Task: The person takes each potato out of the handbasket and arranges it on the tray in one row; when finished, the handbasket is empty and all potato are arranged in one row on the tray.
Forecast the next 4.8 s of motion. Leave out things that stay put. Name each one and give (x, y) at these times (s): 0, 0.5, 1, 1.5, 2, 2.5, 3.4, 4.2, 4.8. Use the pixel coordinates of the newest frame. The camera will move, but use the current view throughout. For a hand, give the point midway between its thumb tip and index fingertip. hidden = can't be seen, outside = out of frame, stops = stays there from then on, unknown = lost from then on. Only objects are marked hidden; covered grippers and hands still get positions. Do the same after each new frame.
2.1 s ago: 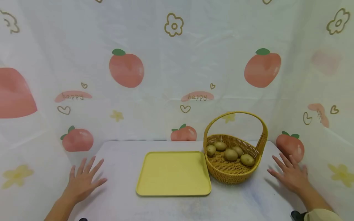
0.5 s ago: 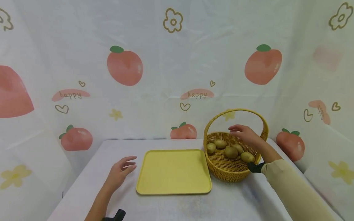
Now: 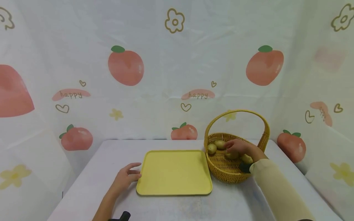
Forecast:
yellow-brown potato: (232, 155) (229, 153) (227, 150) (220, 154) (198, 161) (174, 166) (146, 174) (144, 176) (144, 177)
left hand: (138, 171) (138, 178) stops
right hand: (224, 151) (225, 155) (224, 151) (217, 156) (193, 164) (169, 169) (141, 176) (143, 175) (167, 162)

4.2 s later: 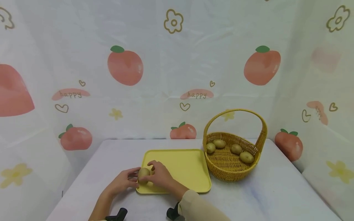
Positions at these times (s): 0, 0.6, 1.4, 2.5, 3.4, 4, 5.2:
yellow-brown potato: (219, 144) (219, 144) (219, 144) (218, 144) (218, 140) (215, 146) (160, 174)
right hand: (142, 174) (166, 161) (210, 141) (215, 146) (215, 140) (212, 147) (155, 177)

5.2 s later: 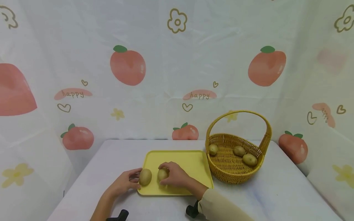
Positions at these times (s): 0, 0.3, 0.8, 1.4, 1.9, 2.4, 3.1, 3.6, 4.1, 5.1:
yellow-brown potato: (213, 150) (213, 150) (213, 150) (213, 150) (213, 150) (213, 150) (214, 149) (215, 146) (218, 149) (189, 172)
right hand: (158, 178) (151, 179) (155, 177) (186, 168) (209, 151) (213, 145) (211, 152) (212, 149) (214, 152) (184, 174)

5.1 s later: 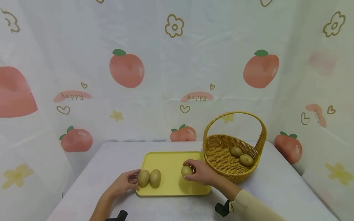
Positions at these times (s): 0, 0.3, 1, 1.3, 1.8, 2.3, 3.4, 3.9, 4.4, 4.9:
yellow-brown potato: (187, 172) (176, 177) (167, 178) stops
yellow-brown potato: (236, 151) (236, 151) (236, 151) (236, 151) (236, 151) (236, 151) (234, 154) (227, 149) (220, 147) (215, 155)
right hand: (182, 174) (171, 179) (162, 179) (166, 176) (191, 154) (214, 142) (227, 154) (223, 152) (216, 150) (210, 157)

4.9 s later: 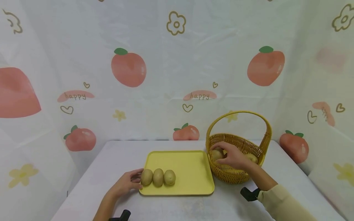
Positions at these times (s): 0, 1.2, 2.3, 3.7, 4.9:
yellow-brown potato: (217, 155) (180, 178) stops
yellow-brown potato: (252, 158) (252, 158) (252, 158) (252, 158) (231, 156)
right hand: (213, 157) (178, 180) (202, 155) (232, 153) (228, 160)

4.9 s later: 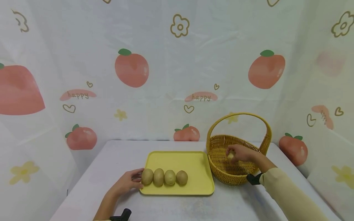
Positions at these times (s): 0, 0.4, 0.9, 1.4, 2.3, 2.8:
yellow-brown potato: (232, 157) (222, 155) (208, 163) (195, 178) stops
right hand: (228, 161) (216, 156) (203, 167) (190, 181) (190, 180) (191, 178)

